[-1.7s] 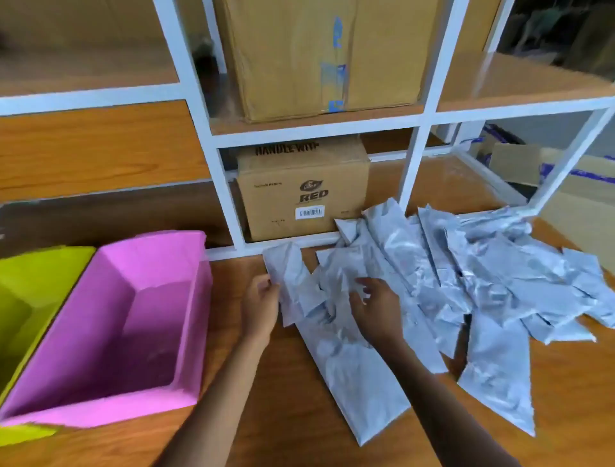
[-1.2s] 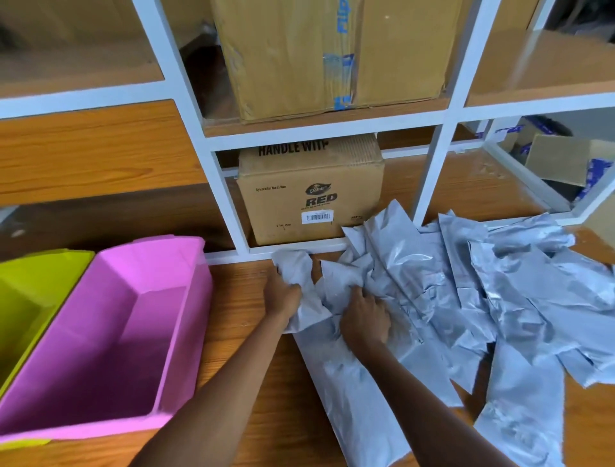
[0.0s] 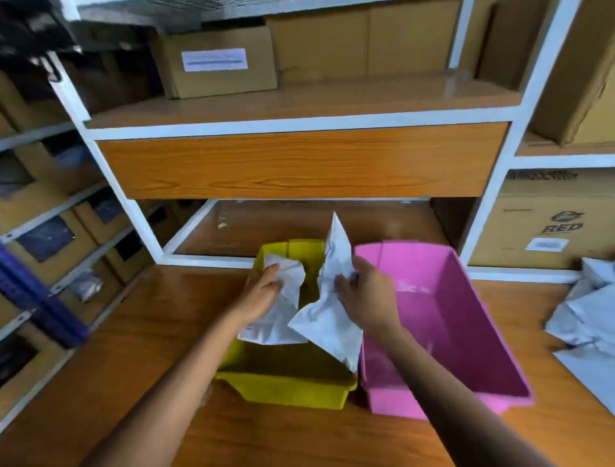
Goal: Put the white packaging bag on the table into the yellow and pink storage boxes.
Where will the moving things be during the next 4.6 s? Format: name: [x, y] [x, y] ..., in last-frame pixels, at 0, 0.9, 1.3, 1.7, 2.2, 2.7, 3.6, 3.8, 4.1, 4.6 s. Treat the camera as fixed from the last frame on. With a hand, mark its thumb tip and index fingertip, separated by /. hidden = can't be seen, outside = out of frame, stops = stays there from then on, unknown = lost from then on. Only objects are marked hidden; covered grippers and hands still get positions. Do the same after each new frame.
white packaging bag: [277, 303] [280, 325] [277, 326] [282, 327] stops
white packaging bag: [332, 303] [319, 335] [318, 335] [322, 322] stops
white packaging bag: [591, 371] [591, 371] [591, 371] [591, 371] [591, 371] [591, 371] outside [541, 328] [408, 300] [377, 317]
white packaging bag: hidden hidden hidden hidden hidden outside outside outside [528, 285] [436, 323]
left hand: [284, 282]/[282, 262] [290, 357]/[293, 297] [289, 345]/[291, 289] [310, 281]/[296, 247] outside outside outside [577, 312]/[550, 269] [436, 280]/[402, 248] [386, 303]/[370, 282]
right hand: [340, 278]/[348, 278] [304, 357]/[312, 328] [310, 336]/[313, 299] [340, 291]/[370, 244] outside outside outside outside [531, 298]/[533, 273] [435, 322]/[432, 318]

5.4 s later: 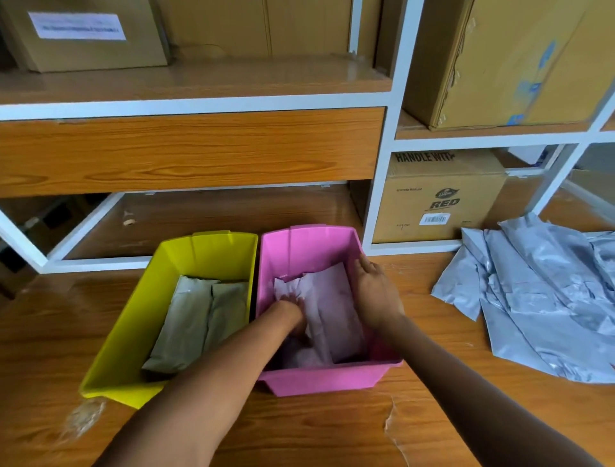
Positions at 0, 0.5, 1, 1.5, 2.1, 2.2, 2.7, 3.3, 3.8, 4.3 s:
white packaging bag: hidden hidden [515, 280] [515, 280] [519, 275] [515, 274] [533, 250] [354, 282] [158, 292] [186, 320]
white packaging bag: [543, 258] [543, 258] [543, 258] [543, 258] [545, 248] [542, 248] [604, 267] [430, 304] [210, 284] [212, 319]
left hand: [311, 344]/[299, 292] [295, 327]/[296, 293] [313, 293]/[308, 256] [506, 256]/[494, 225] [528, 266]/[514, 261] [536, 267]/[512, 266] [540, 267]/[529, 240] [360, 293]/[342, 261] [158, 293]/[155, 264] [197, 319]/[192, 296]
right hand: [362, 287]/[354, 254] [363, 284]/[355, 255] [385, 286]/[396, 260] [582, 295]/[591, 273] [540, 257]/[545, 245] [540, 258]/[540, 247] [611, 267]/[604, 257] [435, 300]/[439, 311] [211, 281]/[215, 282] [212, 305]/[218, 296]

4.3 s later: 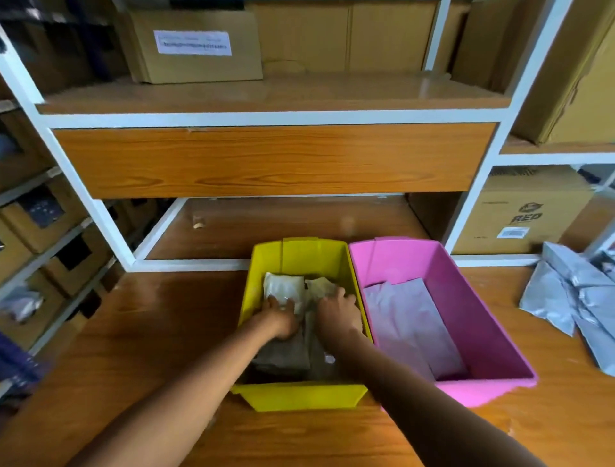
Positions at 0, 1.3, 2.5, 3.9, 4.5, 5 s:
white packaging bag: [325, 323] [326, 335] [327, 319] stops
white packaging bag: outside outside outside [597, 310] [550, 274] [408, 316]
white packaging bag: hidden hidden hidden outside outside [511, 300]
left hand: [298, 322]/[286, 299] [286, 333]/[285, 281] outside [584, 273]/[572, 249] [562, 240]/[541, 229] [411, 285]/[396, 282]
right hand: [327, 308]/[327, 300] [322, 328]/[318, 284] outside outside outside [514, 268]/[515, 285]

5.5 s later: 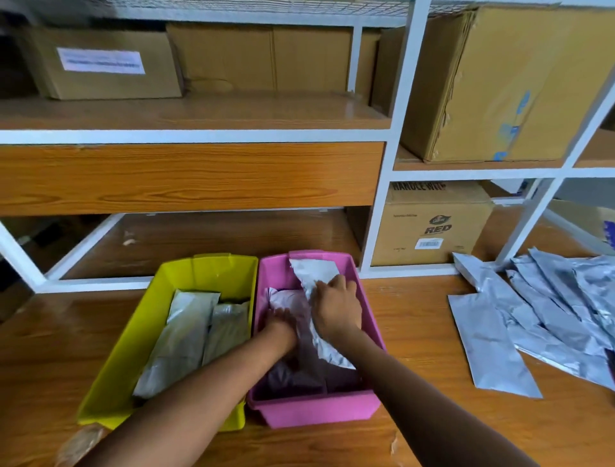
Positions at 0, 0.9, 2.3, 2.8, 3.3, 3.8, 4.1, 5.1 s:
white packaging bag: [291, 337] [290, 342] [317, 333] [317, 333] [317, 333] hidden hidden hidden
white packaging bag: [322, 308] [327, 336] [342, 330] [342, 330] [342, 330] [342, 330] [342, 330] hidden
white packaging bag: [492, 342] [492, 342] [496, 345] [479, 354] [450, 309] [301, 318] [299, 342] [290, 346]
white packaging bag: [492, 286] [492, 286] [504, 288] [473, 297] [502, 286] [417, 286] [364, 295] [339, 332]
left hand: [298, 357]/[290, 311] [299, 363]/[289, 311] [496, 316]/[477, 299] [484, 322]/[463, 301] [461, 274]/[434, 253] [309, 277]/[292, 262] [302, 322]/[296, 292] [295, 358]/[296, 293]
right hand: [319, 290]/[320, 290] [324, 332]/[319, 310] [535, 306]/[533, 291] [491, 291]/[490, 281] [520, 277]/[519, 268] [430, 289]/[430, 283] [375, 291]/[374, 287] [318, 313]/[319, 284]

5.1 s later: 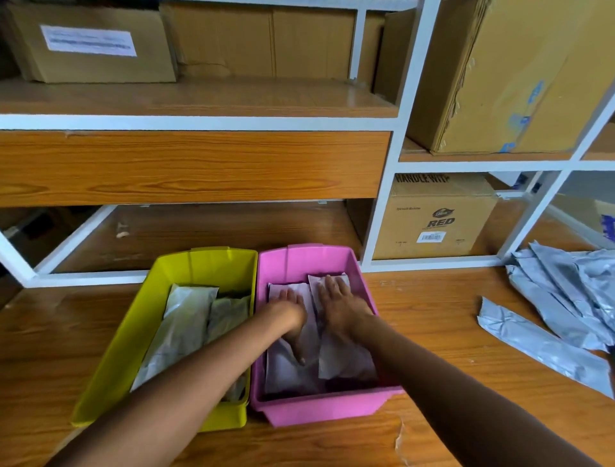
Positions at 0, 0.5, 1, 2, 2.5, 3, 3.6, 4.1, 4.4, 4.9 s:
white packaging bag: [291, 342] [290, 338] [293, 329] stops
white packaging bag: [546, 347] [546, 347] [546, 347] [534, 337] [522, 334] [517, 304] [367, 282] [176, 328] [164, 322] [165, 345]
white packaging bag: hidden hidden hidden outside [605, 300] outside [485, 289] [285, 297] [213, 299] [206, 324]
left hand: [297, 355]/[297, 288] [295, 361]/[294, 296] [334, 286]/[321, 252] [574, 338]/[559, 338] [544, 320]/[518, 307] [522, 304]/[516, 286] [372, 299]/[362, 270] [179, 324]/[167, 299] [175, 310]/[168, 287] [172, 348]/[183, 296]
right hand: [320, 309]/[322, 279] [311, 326]/[321, 297] [368, 285]/[372, 253] outside [602, 318]/[605, 311] outside [470, 310]/[466, 278] [278, 309]/[281, 275] [209, 307]/[210, 273] [203, 318]/[213, 298]

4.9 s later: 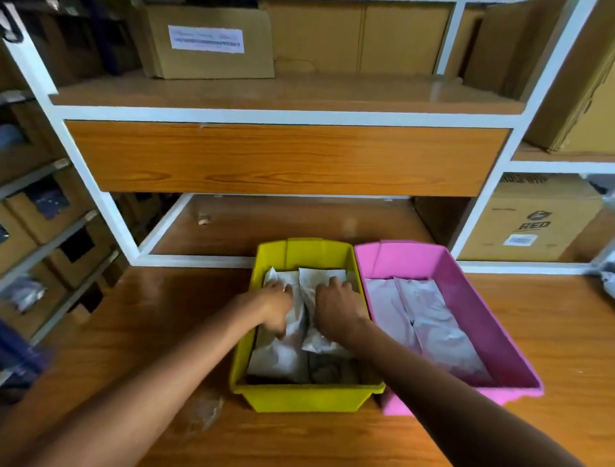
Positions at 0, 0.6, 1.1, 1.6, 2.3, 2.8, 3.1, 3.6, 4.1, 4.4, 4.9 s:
white packaging bag: [324, 310] [321, 329] [328, 321] stops
white packaging bag: outside outside outside outside outside outside outside outside [432, 271] [389, 299] [383, 320]
white packaging bag: outside outside outside outside outside outside outside outside [525, 301] [440, 300] [437, 320]
left hand: [287, 331]/[289, 283] [280, 319]/[294, 289] [314, 296]/[317, 249] outside outside outside outside outside [456, 271]/[445, 248] [410, 292]/[400, 278] [403, 333]/[395, 284]
right hand: [318, 305]/[321, 286] [300, 363]/[316, 293] [340, 303]/[350, 258] outside outside outside outside unknown

